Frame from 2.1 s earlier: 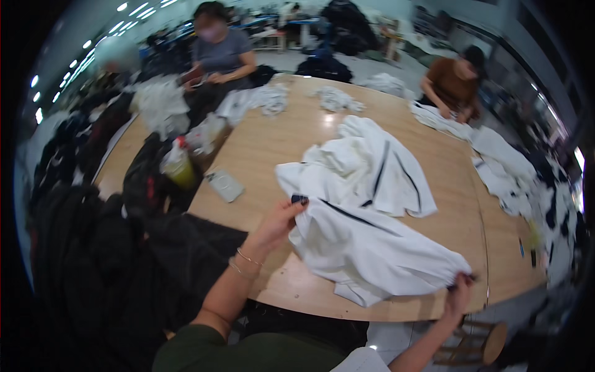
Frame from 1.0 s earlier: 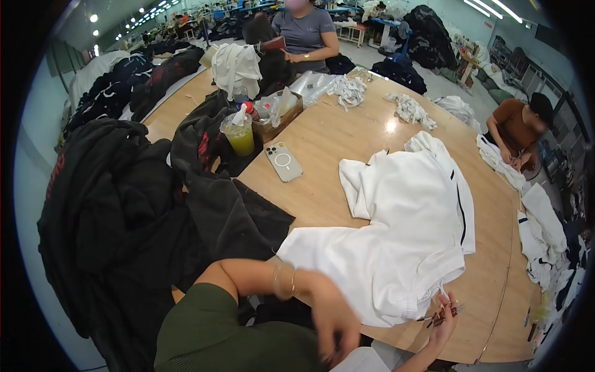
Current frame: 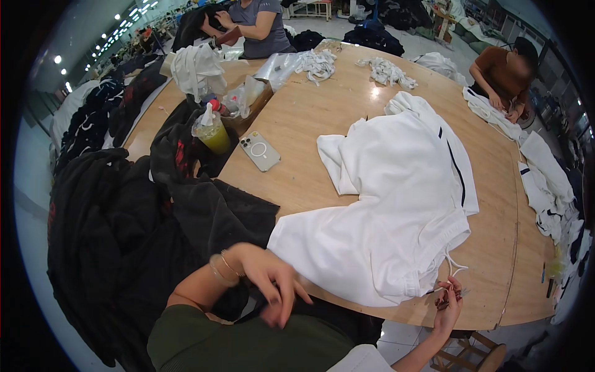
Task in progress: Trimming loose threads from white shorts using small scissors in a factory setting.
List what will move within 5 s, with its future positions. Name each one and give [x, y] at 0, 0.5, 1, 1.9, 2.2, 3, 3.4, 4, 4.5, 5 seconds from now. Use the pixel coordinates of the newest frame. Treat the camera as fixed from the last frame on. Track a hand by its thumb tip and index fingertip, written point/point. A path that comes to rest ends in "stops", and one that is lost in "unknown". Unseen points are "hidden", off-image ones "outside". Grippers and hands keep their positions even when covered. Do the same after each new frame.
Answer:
white shorts with navy stripes: [383, 209] [383, 209] [386, 219] [390, 235] [395, 232] stops
small red-handled thread scissors: [452, 298] [440, 301] [422, 299] [465, 280] [464, 295] [456, 298] [450, 302] [433, 305] [433, 303] [432, 308]
left hand: [274, 302]/[284, 319] [264, 232]/[253, 226] [275, 229]/[272, 223] [289, 190]/[290, 181] [370, 255]/[380, 248] [429, 269]/[431, 270] [426, 279]/[428, 276] [428, 283]/[427, 282] [427, 284]/[427, 283] [419, 294]/[430, 284]
right hand: [453, 286]/[451, 278] [432, 299]/[430, 295] [414, 300]/[420, 292] [459, 277]/[455, 274] [458, 292]/[453, 288] [453, 298]/[448, 293] [446, 304]/[451, 303] [431, 310]/[435, 313] [429, 308]/[435, 309] [428, 300]/[434, 294]

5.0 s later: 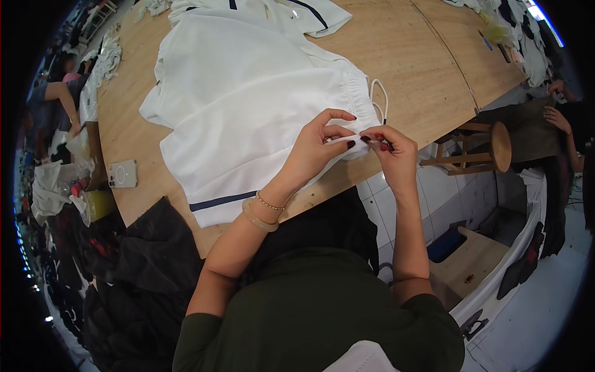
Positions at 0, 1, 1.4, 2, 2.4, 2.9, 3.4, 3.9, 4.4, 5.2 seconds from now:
white shorts with navy stripes: [258, 113] [259, 115] [259, 109] [251, 103] [250, 108] [255, 108] [254, 110] [258, 110] [262, 120] [261, 125]
small red-handled thread scissors: [383, 145] [374, 150] [382, 141] [395, 133] [393, 137] [379, 147] [379, 145] [396, 127] [386, 126] [313, 150]
left hand: [349, 145]/[354, 124] [350, 149]/[355, 124] [350, 145]/[352, 122] [354, 137]/[354, 134] [346, 134]/[345, 131] [348, 129]/[349, 126] [352, 129]/[351, 126] [322, 137]/[324, 134] [325, 193]/[334, 180] [280, 154]/[281, 151]
right hand: [369, 140]/[369, 129] [373, 157]/[368, 163] [381, 144]/[372, 149] [398, 141]/[396, 135] [390, 143]/[396, 135] [376, 154]/[387, 149] [378, 152]/[390, 148] [389, 131]/[389, 128] [391, 122]/[381, 121] [320, 154]/[322, 146]

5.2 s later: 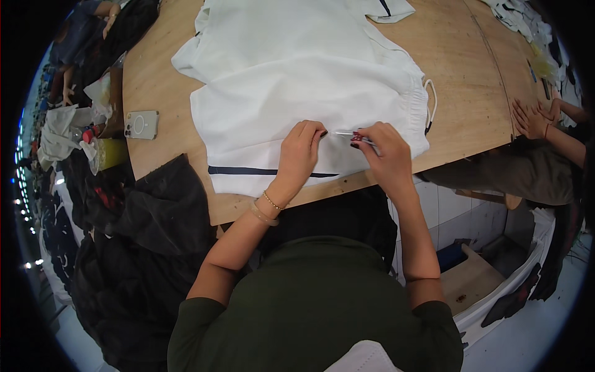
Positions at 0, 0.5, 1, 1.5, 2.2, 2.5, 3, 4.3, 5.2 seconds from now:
white shorts with navy stripes: [302, 98] [301, 98] [300, 96] [300, 95] [299, 95] [300, 95] [299, 97] [297, 95] [294, 71]
small red-handled thread scissors: [355, 136] [349, 136] [382, 120] [381, 119] [371, 135] [378, 138] [372, 151] [349, 145] [329, 133]
left hand: [318, 132]/[319, 129] [321, 131]/[321, 129] [328, 135]/[330, 128] [327, 141]/[339, 133] [330, 131]/[333, 127] [339, 137]/[340, 132] [340, 142]/[341, 137] [327, 129]/[328, 124] [220, 148]/[215, 144]
right hand: [361, 142]/[366, 133] [351, 141]/[356, 135] [380, 125]/[383, 117] [379, 124]/[382, 117] [372, 140]/[374, 136] [379, 142]/[383, 131] [368, 157]/[375, 155] [349, 147]/[354, 143] [324, 136]/[317, 132]

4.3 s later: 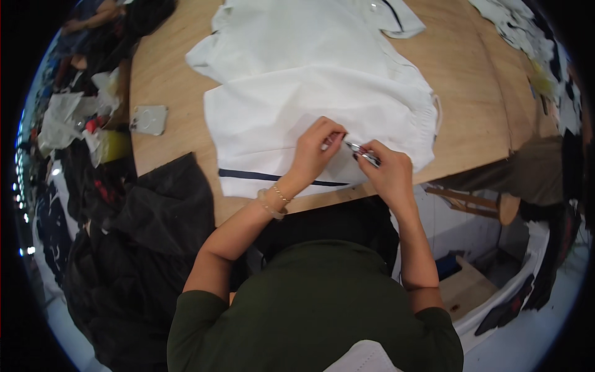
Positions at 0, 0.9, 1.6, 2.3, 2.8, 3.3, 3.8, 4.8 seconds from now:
white shorts with navy stripes: [314, 100] [313, 77] [339, 78] [331, 85] [323, 80] [316, 77] [318, 79] [319, 72]
small red-handled thread scissors: [363, 153] [348, 141] [488, 104] [443, 166] [415, 154] [369, 138] [363, 138] [396, 111]
left hand: [342, 136]/[344, 132] [235, 146]/[230, 142] [280, 126]/[270, 116] [292, 144]/[301, 141] [303, 143]/[306, 129] [306, 131]/[324, 131] [313, 135]/[332, 137] [319, 132]/[337, 135]
right hand: [362, 156]/[368, 152] [342, 144]/[337, 139] [464, 89]/[461, 89] [430, 176]/[422, 176] [406, 150]/[405, 136] [364, 141]/[365, 142] [357, 143]/[362, 148] [383, 117]/[389, 112]

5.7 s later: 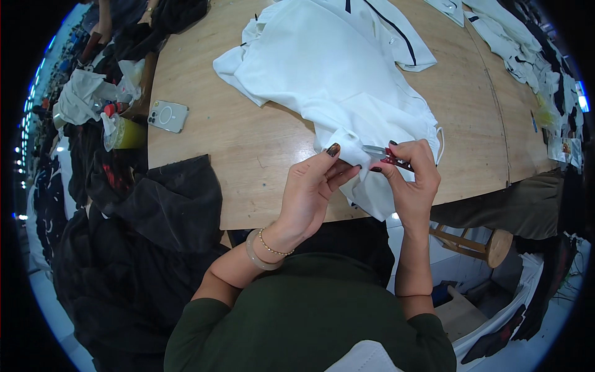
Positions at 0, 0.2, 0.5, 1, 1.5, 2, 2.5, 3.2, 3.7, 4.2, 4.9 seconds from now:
small red-handled thread scissors: [386, 155] [381, 158] [378, 158] [379, 155] [385, 148] [409, 113] [383, 164] [377, 144] [377, 143] [375, 145] [437, 152]
left hand: [331, 150]/[349, 152] [332, 152]/[350, 153] [333, 152]/[351, 154] [334, 153]/[351, 155] [326, 137]/[319, 124] [329, 143]/[343, 149] [333, 141]/[348, 149] [327, 134]/[345, 133] [328, 134]/[346, 133] [325, 133]/[343, 131] [385, 184]/[401, 162]
right hand: [373, 163]/[390, 153] [371, 166]/[388, 155] [369, 166]/[385, 153] [366, 164]/[384, 151] [369, 151]/[367, 146] [389, 114]/[386, 114] [367, 156]/[359, 141] [364, 151]/[382, 140] [367, 149]/[383, 142] [365, 152]/[380, 144] [409, 150]/[416, 147]

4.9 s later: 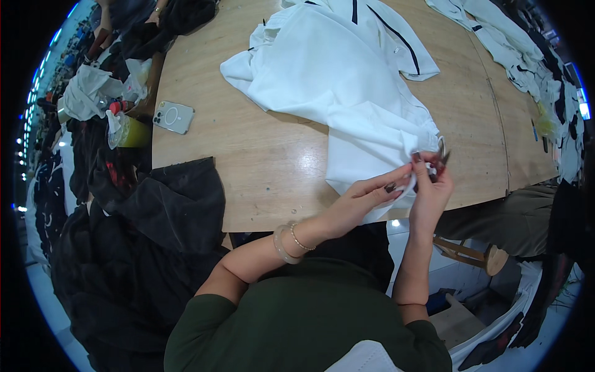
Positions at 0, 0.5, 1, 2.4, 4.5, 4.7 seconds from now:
white shorts with navy stripes: [342, 104] [340, 103] [383, 116] [413, 101] [505, 70] [505, 70]
small red-handled thread scissors: [440, 160] [415, 160] [524, 128] hidden [414, 129] [406, 121]
left hand: [389, 190]/[405, 168] [257, 109]/[257, 93] [243, 39]/[251, 39] [229, 94]/[244, 78] unknown
right hand: [413, 157]/[419, 154] [407, 156]/[407, 159] [510, 120]/[507, 115] [536, 43]/[527, 32] [412, 133]/[422, 129] [404, 128]/[413, 124]

